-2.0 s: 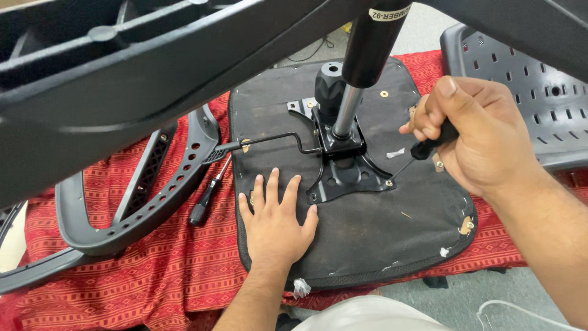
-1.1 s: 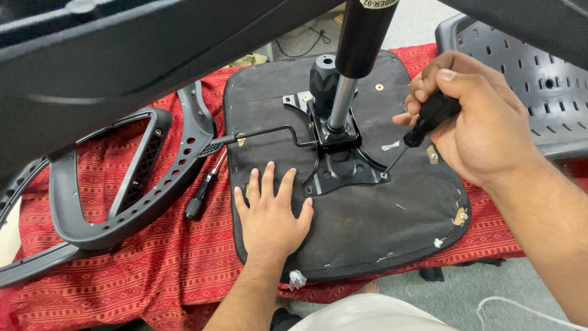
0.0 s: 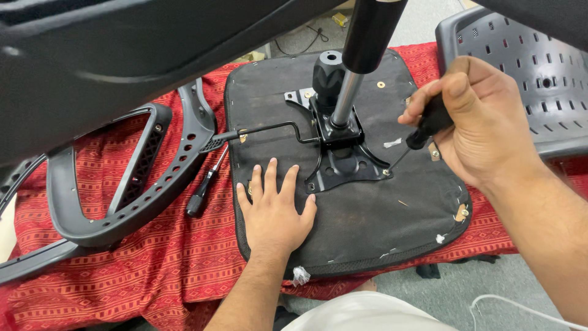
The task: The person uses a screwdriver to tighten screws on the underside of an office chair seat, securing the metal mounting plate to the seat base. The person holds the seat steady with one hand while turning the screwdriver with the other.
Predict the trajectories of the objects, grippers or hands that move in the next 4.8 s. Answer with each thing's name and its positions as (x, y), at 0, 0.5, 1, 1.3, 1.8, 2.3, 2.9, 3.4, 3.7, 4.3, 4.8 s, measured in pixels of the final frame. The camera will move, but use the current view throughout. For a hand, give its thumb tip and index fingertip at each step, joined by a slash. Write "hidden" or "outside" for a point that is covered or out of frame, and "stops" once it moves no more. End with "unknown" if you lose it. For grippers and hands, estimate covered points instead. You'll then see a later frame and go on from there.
black-handled screwdriver: (424, 131) (429, 130) (426, 130) (433, 126) (443, 131) (446, 129) (446, 138) (446, 121) (459, 120) (451, 110) (446, 109)
left hand: (311, 200)/(292, 166) (311, 200)/(292, 167) (311, 199)/(292, 166) (311, 199)/(293, 167) (311, 199)/(292, 165) (311, 200)/(292, 166) (309, 189)/(293, 168) (454, 141)/(456, 109) (462, 149)/(454, 119) (470, 125)/(461, 96) (464, 127)/(468, 77)
right hand: (463, 84)/(446, 99) (466, 56)/(439, 94) (444, 74)/(438, 85) (467, 72)/(453, 72) (470, 73)/(477, 87) (486, 79)/(480, 82) (483, 111)/(484, 101) (467, 106)/(457, 88) (459, 119)/(468, 90) (455, 107)/(461, 81) (450, 105)/(452, 85)

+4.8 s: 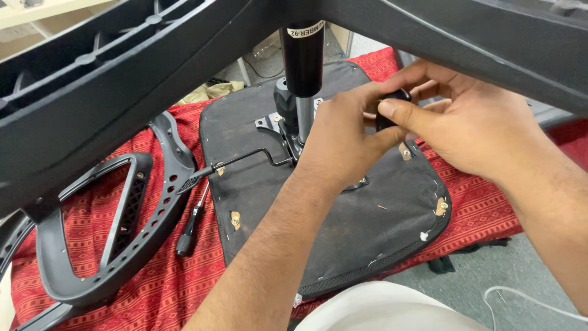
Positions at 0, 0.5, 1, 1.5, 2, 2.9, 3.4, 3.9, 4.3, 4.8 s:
black-handled screwdriver: (387, 114) (386, 128) (380, 119) (381, 123) (387, 117) (385, 116) (391, 111) (380, 116) (380, 119) (384, 128)
left hand: (406, 129)/(401, 81) (407, 126)/(409, 66) (403, 110)/(406, 79) (401, 117)/(415, 74) (402, 127)/(410, 73) (395, 130)/(391, 83) (399, 136)/(395, 88) (395, 130)/(394, 77) (394, 132)/(397, 87) (396, 146)/(408, 95)
right hand: (388, 110)/(388, 91) (397, 103)/(406, 86) (395, 98)/(394, 78) (386, 101)/(390, 85) (391, 106)/(399, 84) (376, 124)/(393, 94) (385, 120)/(397, 95) (377, 120)/(383, 95) (384, 123)/(389, 98) (378, 129)/(383, 108)

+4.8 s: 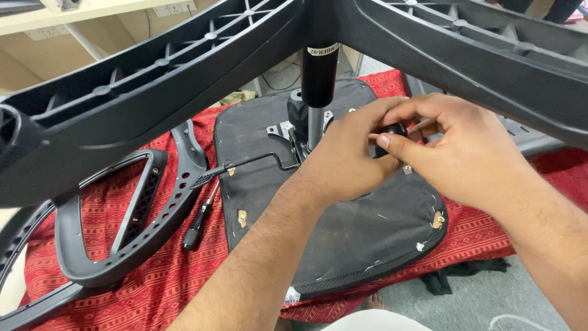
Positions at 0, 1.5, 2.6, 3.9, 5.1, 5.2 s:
black-handled screwdriver: (388, 140) (379, 136) (385, 133) (385, 131) stops
left hand: (398, 157)/(411, 112) (393, 153)/(395, 104) (397, 148)/(402, 107) (395, 148)/(392, 123) (396, 148)/(395, 112) (394, 151)/(399, 109)
right hand: (382, 140)/(387, 122) (378, 140)/(377, 120) (389, 130)/(391, 113) (385, 133)/(388, 112) (379, 125)/(383, 119) (377, 131)/(383, 121)

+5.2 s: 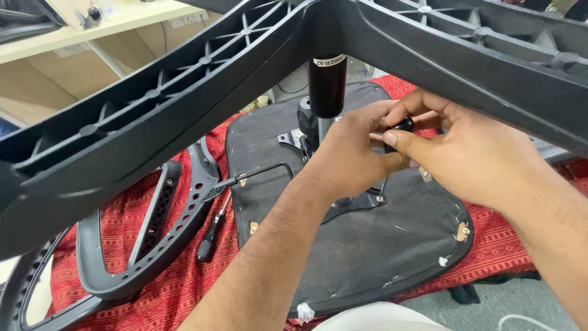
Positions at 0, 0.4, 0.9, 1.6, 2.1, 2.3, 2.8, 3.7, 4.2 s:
black-handled screwdriver: (396, 134) (394, 133) (397, 136) (395, 140) (391, 137) (394, 141) (394, 135) (395, 147) (396, 146)
left hand: (406, 160)/(411, 115) (407, 155)/(409, 121) (407, 161)/(409, 130) (409, 169)/(408, 140) (404, 160)/(408, 130) (405, 168)/(401, 138) (407, 159)/(402, 145) (415, 170)/(412, 133) (413, 172)/(407, 130)
right hand: (388, 139)/(394, 128) (381, 141)/(384, 118) (389, 145)/(387, 123) (390, 148)/(389, 126) (395, 145)/(390, 131) (379, 148)/(380, 131) (385, 142)/(389, 120) (385, 143)/(381, 129) (387, 149)/(381, 128)

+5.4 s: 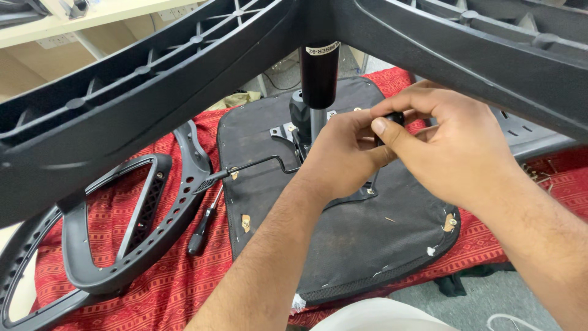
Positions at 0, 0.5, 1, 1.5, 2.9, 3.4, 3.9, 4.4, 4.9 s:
black-handled screwdriver: (388, 129) (385, 133) (385, 133) (383, 143) (364, 132) (369, 145) (379, 123) (386, 133) (406, 131)
left hand: (402, 149)/(401, 123) (399, 146)/(398, 110) (403, 150)/(393, 127) (398, 163)/(395, 132) (385, 153)/(372, 130) (375, 106)/(395, 70) (410, 118)/(366, 116) (395, 114)/(404, 91) (451, 138)/(407, 113)
right hand: (381, 128)/(377, 113) (387, 132)/(388, 115) (380, 140)/(376, 126) (383, 153)/(377, 129) (358, 144)/(366, 112) (390, 136)/(387, 91) (371, 146)/(393, 113) (386, 144)/(383, 128) (373, 154)/(370, 140)

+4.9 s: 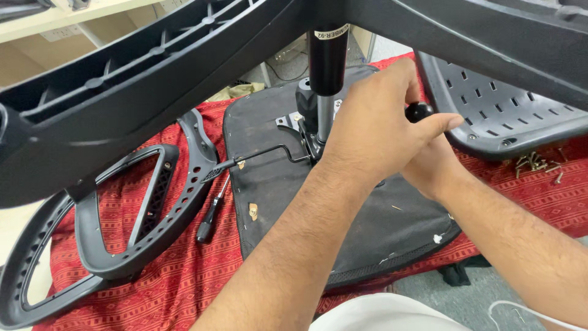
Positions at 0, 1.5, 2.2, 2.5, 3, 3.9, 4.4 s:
black-handled screwdriver: (413, 118) (399, 100) (380, 130) (389, 129) (407, 123) (406, 136) (408, 138)
left hand: (458, 122)/(415, 99) (418, 98)/(424, 90) (421, 127)/(385, 128) (435, 124)/(403, 139) (441, 115)/(435, 123) (434, 92)/(437, 114) (440, 103)/(447, 101)
right hand: (379, 142)/(376, 129) (392, 240)/(418, 175) (398, 255)/(418, 176) stops

